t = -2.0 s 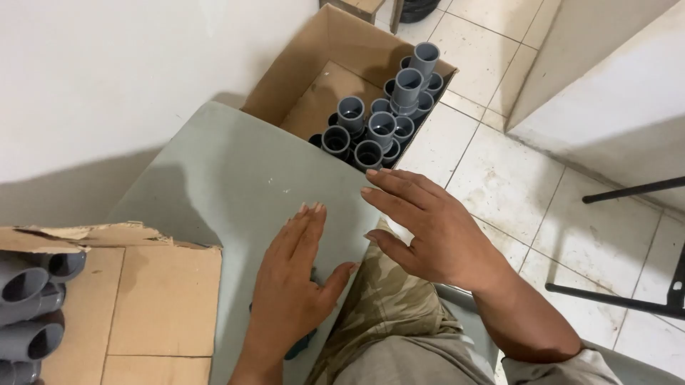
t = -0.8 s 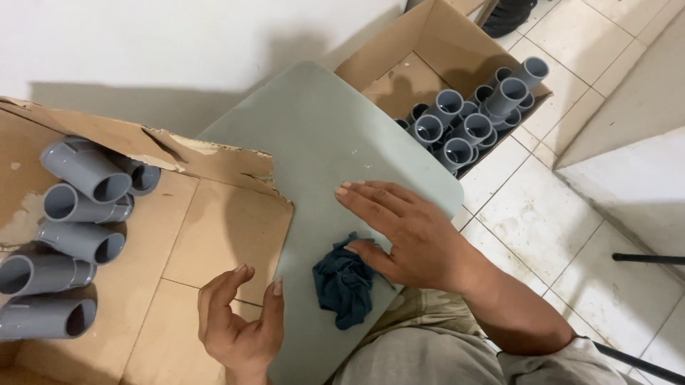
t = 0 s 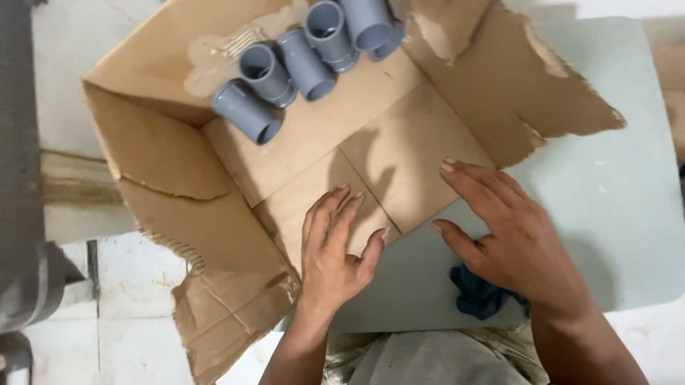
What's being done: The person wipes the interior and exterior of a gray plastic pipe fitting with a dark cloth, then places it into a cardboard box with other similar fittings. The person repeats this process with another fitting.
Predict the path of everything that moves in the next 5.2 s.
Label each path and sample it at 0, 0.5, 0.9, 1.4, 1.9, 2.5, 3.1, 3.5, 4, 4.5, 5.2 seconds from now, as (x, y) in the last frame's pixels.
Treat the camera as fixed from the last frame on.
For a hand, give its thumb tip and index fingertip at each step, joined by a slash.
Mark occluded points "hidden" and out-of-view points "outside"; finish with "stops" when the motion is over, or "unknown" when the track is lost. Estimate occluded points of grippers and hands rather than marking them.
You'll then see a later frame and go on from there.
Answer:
gray plastic pipe fitting: (247, 111) (247, 111) (247, 111) (255, 124) (306, 128) (507, 230) (498, 228) (507, 242) (500, 248) (501, 244) (501, 257)
dark teal cloth: (481, 292) (481, 292) (481, 292) (481, 292) (481, 292) (481, 292) (488, 278) (555, 262) (526, 246) (527, 243) (540, 247)
left hand: (380, 229)/(360, 199) (298, 158)/(245, 142) (263, 151)/(237, 135) (264, 151)/(252, 145) (331, 179)/(294, 143) (490, 240)/(502, 203) (518, 252)/(522, 204) (521, 265)/(531, 220) (528, 268)/(527, 229) (522, 263)/(528, 217) (512, 269)/(522, 230)
right hand: (438, 223)/(443, 172) (339, 173)/(323, 123) (275, 147)/(265, 102) (274, 156)/(277, 112) (305, 152)/(310, 106) (500, 241)/(544, 205) (467, 288)/(535, 233) (566, 258)/(592, 242) (519, 251)/(541, 226) (535, 237)/(546, 225) (533, 259)/(552, 231)

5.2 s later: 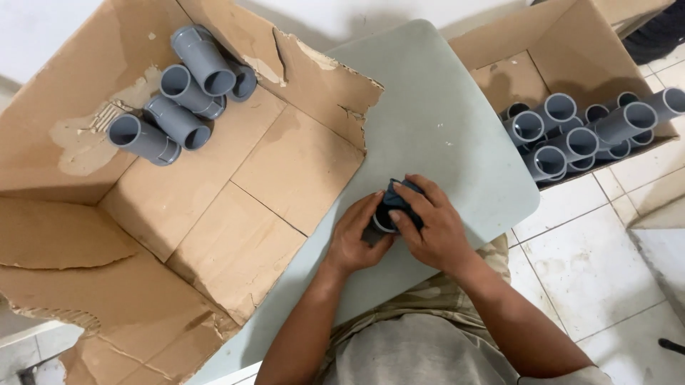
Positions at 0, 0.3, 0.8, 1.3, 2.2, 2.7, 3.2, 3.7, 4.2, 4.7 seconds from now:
dark teal cloth: (402, 201) (404, 209) (409, 217) (408, 218) (401, 216) (397, 221) (394, 223) (400, 217) (396, 218) (401, 211)
left hand: (392, 229)/(379, 192) (398, 225)/(381, 192) (395, 226)/(387, 206) (395, 232)/(391, 221) (397, 237)/(387, 225) (395, 235)/(389, 238) stops
right hand: (395, 211)/(398, 184) (392, 219)/(393, 198) (397, 226)/(397, 209) (388, 237)/(395, 208) (399, 223)/(392, 215) (399, 227)/(394, 217) (402, 235)/(393, 216) (400, 229)/(393, 213) (399, 229)/(391, 213) (404, 216)/(389, 207)

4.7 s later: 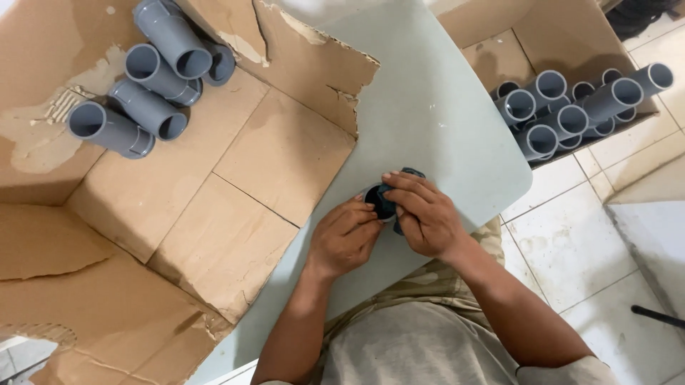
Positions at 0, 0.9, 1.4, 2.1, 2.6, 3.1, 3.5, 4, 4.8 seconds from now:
dark teal cloth: (398, 197) (397, 206) (401, 201) (403, 199) (406, 200) (406, 201) (407, 207) (406, 207) (397, 199)
right hand: (400, 202)/(384, 193) (401, 217)/(386, 198) (398, 215)/(383, 194) (400, 210)/(380, 192) (394, 213)/(379, 190) (396, 220)/(376, 194) (391, 226)/(380, 195) (388, 227)/(382, 196) (390, 215)/(372, 195)

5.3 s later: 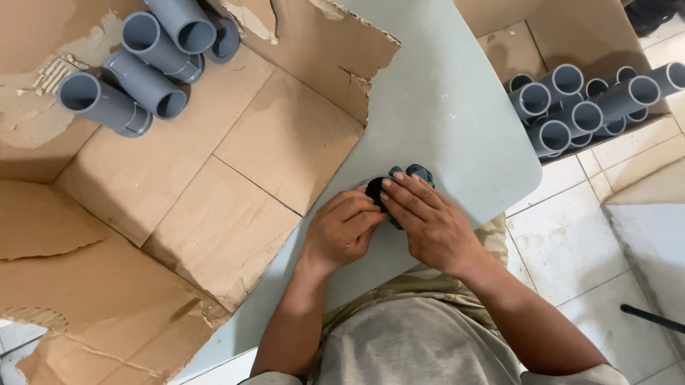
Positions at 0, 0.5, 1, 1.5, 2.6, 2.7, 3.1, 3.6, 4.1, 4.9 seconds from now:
gray plastic pipe fitting: (375, 191) (374, 192) (375, 192) (371, 191) (347, 224) (327, 236) (343, 235) (371, 213) (371, 228) (371, 231)
dark teal cloth: (408, 186) (405, 189) (405, 190) (400, 185) (376, 209) (364, 206) (377, 209) (401, 215) (403, 231) (390, 225)
left hand: (378, 206)/(383, 216) (380, 207)/(382, 219) (384, 207)/(384, 224) (380, 209)/(384, 220) (365, 238)/(346, 204) (347, 248)/(313, 215) (352, 253)/(333, 227) (364, 248)/(350, 214) (369, 253)/(351, 222) (369, 249)/(354, 225)
right hand: (401, 216)/(379, 194) (405, 213)/(380, 193) (405, 213)/(381, 192) (404, 205)/(376, 195) (382, 222)/(365, 207) (360, 228)/(343, 214) (343, 254)/(332, 229) (361, 256)/(346, 234) (365, 265)/(350, 245) (383, 234)/(385, 206)

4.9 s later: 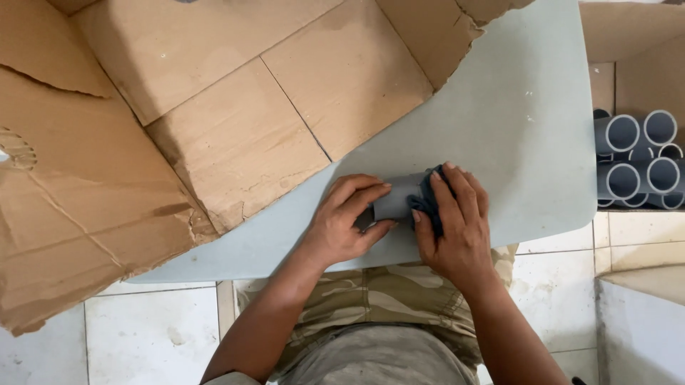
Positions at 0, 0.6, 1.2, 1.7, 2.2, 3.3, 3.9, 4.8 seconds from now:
gray plastic pipe fitting: (404, 199) (402, 198) (403, 195) (394, 202) (401, 204) (398, 205) (400, 202) (383, 211)
dark teal cloth: (430, 199) (441, 199) (438, 188) (446, 182) (449, 184) (432, 190) (426, 197) (436, 193)
left hand: (392, 218)/(389, 185) (395, 220)/(392, 191) (394, 222)/(388, 211) (381, 219)/(384, 184) (397, 226)/(396, 192) (394, 226)/(394, 195) (393, 223)/(396, 195) (389, 225)/(386, 190)
right hand: (417, 206)/(433, 176) (430, 199)/(440, 188) (424, 182)/(435, 177) (373, 219)/(370, 199) (422, 188)/(422, 178) (412, 199)/(421, 178) (420, 204)/(432, 176) (382, 223)/(390, 189)

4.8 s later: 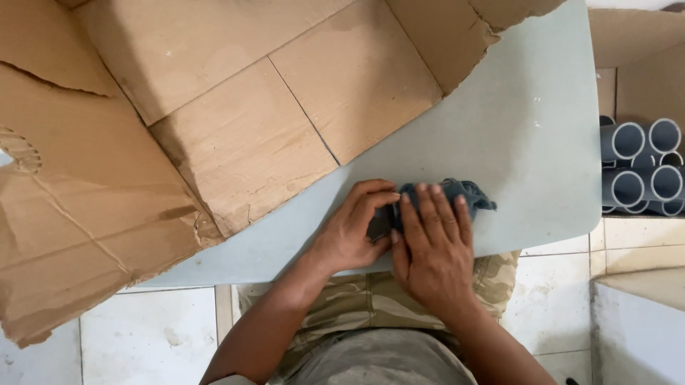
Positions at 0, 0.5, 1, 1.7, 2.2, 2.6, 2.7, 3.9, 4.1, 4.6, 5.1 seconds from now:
gray plastic pipe fitting: (394, 217) (413, 209) (415, 208) (394, 218) (410, 219) (411, 213) (410, 212) (409, 217) (403, 216) (426, 210) (406, 217)
dark teal cloth: (449, 200) (448, 190) (439, 231) (447, 200) (442, 201) (438, 216) (434, 215) (442, 198) (445, 194) (451, 214) (431, 191)
left hand: (399, 231)/(398, 196) (402, 226)/(410, 212) (400, 226)/(406, 219) (398, 230)/(401, 203) (410, 232)/(414, 218) (407, 230)/(415, 227) (407, 229)/(413, 228) (409, 234)/(418, 224) (409, 237)/(411, 231) (413, 239)/(411, 240) (410, 242)/(406, 237)
right hand: (394, 229)/(403, 196) (435, 213)/(442, 187) (422, 254)/(416, 238) (399, 231)/(405, 201) (423, 223)/(431, 199) (419, 230)/(438, 204) (421, 222)/(437, 194) (420, 224)/(428, 195) (408, 233)/(407, 201) (424, 251)/(424, 231) (419, 203)/(414, 186)

